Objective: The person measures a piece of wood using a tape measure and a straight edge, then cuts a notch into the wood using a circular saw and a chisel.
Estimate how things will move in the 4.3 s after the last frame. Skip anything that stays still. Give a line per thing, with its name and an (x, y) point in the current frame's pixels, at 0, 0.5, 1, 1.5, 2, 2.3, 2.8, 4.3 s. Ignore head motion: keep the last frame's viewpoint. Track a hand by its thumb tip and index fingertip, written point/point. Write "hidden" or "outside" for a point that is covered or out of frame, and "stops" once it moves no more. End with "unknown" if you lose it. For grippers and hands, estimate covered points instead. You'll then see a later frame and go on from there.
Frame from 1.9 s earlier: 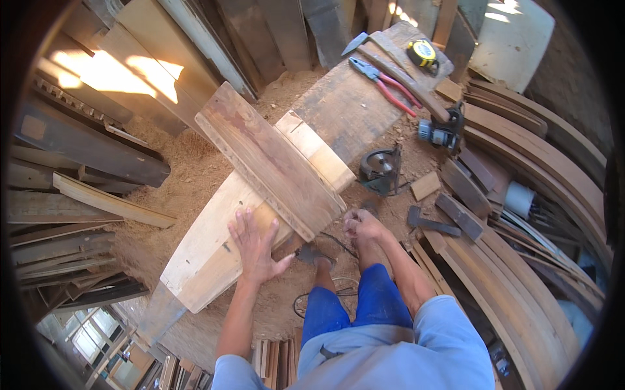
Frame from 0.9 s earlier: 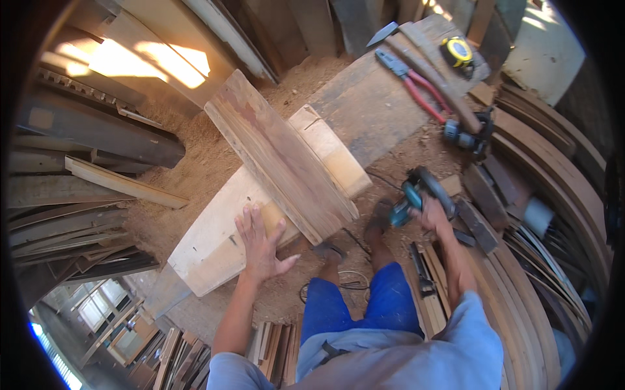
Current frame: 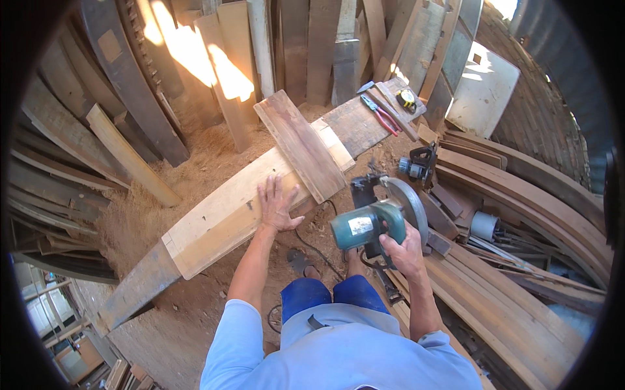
teal circular saw: (383, 218) (360, 197) (354, 201) (342, 200) (334, 195) (331, 189) (331, 185) (359, 196)
right hand: (381, 237)/(384, 224) (360, 215)/(362, 202) (358, 220)/(360, 210) (347, 221)/(347, 211) (339, 216)/(337, 204) (337, 210)/(333, 196) (331, 204)/(329, 192) (362, 219)/(365, 211)

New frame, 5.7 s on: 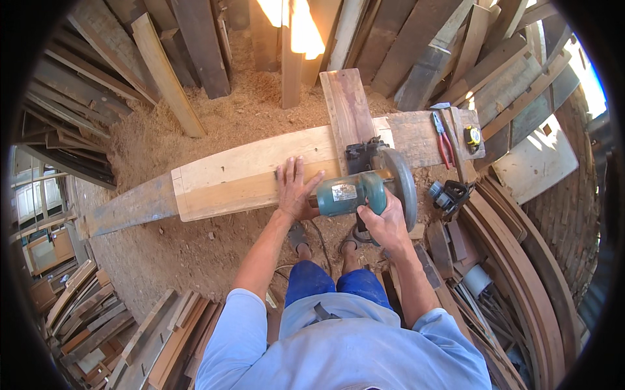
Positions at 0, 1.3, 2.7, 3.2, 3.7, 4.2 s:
teal circular saw: (367, 186) (362, 153) (355, 121) (368, 114) (432, 221) (405, 232)
right hand: (363, 208)/(364, 197) (357, 165)/(361, 160) (344, 126)/(350, 123) (361, 116)/(366, 114) (423, 241)/(428, 220) (398, 254)/(402, 237)

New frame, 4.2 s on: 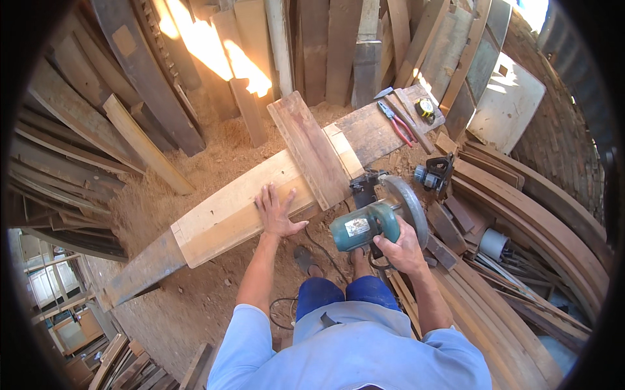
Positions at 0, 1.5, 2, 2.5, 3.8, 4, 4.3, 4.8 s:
teal circular saw: (379, 216) (334, 188) (323, 167) (308, 142) (414, 232) (409, 235) (402, 221) (401, 219)
left hand: (303, 224)/(294, 191) (306, 223)/(297, 190) (306, 225)/(296, 190) (306, 228)/(298, 190) (295, 225)/(286, 190) (292, 230)/(283, 194) (291, 234)/(282, 196) (298, 232)/(286, 197)
right hand: (378, 238)/(379, 222) (329, 206)/(331, 196) (316, 180)/(319, 171) (297, 147)/(303, 143) (407, 237)/(413, 232) (394, 238)/(398, 232) (389, 225)/(392, 219) (370, 213)/(372, 210)

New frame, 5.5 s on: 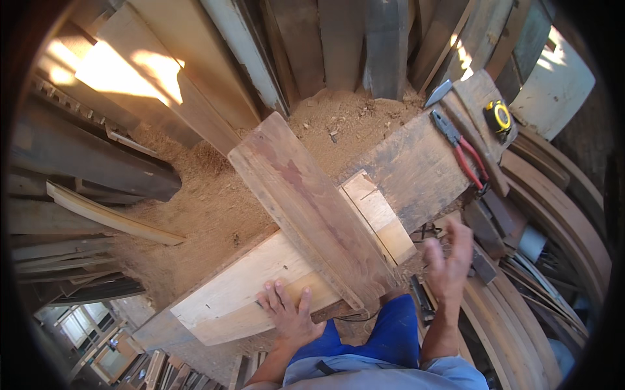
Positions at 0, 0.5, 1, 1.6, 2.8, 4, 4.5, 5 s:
brown wooden straight-edge guide: (311, 210) (311, 210) (311, 210) (417, 141) (401, 138) (391, 149) stops
pale wide wooden board: (273, 278) (273, 278) (273, 278) (276, 252) (288, 262) (278, 289) (261, 263) (277, 265)
left hand: (324, 316)/(307, 287) (328, 321)/(317, 284) (320, 317)/(328, 290) (278, 249)/(247, 226) (279, 273)/(261, 241) (258, 316)/(245, 295) (244, 257)/(232, 242) (255, 261)/(243, 246)
right hand: (431, 241)/(447, 219) (388, 241)/(408, 216) (373, 294)/(383, 288) (457, 204)/(445, 203) (410, 213)/(415, 215) (414, 214)/(422, 215) (408, 214)/(417, 208) (410, 211)/(416, 208)

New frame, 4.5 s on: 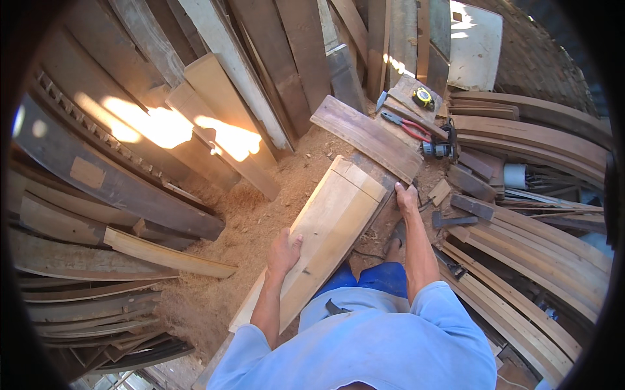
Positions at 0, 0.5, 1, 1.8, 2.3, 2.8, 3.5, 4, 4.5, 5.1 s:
pale wide wooden board: (314, 239) (324, 244) (330, 237) stops
left hand: (302, 238)/(290, 234) (307, 246)/(295, 241) (341, 256)/(325, 229) (347, 245)/(339, 198) (338, 242)/(325, 194) (341, 236)/(328, 192) (390, 204)/(380, 175) (375, 148)/(355, 127) (356, 154)/(335, 139) (392, 156)/(363, 128)
right hand: (398, 183)/(403, 178) (400, 182)/(404, 181) (399, 188)/(401, 188) (437, 246)/(436, 251) (442, 269)/(439, 272) (462, 247)/(460, 250) (522, 200)/(523, 201) (526, 185)/(533, 185) (525, 183)/(527, 179) (535, 209)/(533, 214)

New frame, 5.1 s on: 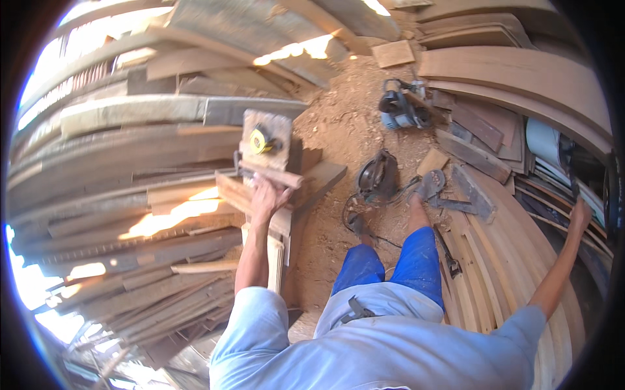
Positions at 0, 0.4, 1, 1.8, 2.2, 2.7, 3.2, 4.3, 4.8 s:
dark-handled chisel: (573, 185) (450, 212) (309, 254) (307, 259) (312, 260) (312, 261) (314, 259) (311, 249) (291, 241)
left hand: (291, 191)/(257, 175) (249, 190)/(239, 176) (275, 244)/(256, 244) unknown
right hand: (580, 193)/(578, 198) (461, 243)/(456, 233) (314, 279)/(321, 267) (319, 279)/(317, 259) (316, 277)/(316, 265) (318, 273)/(315, 265) (319, 271)/(319, 267) (318, 263)/(332, 262) (291, 227)/(297, 223)

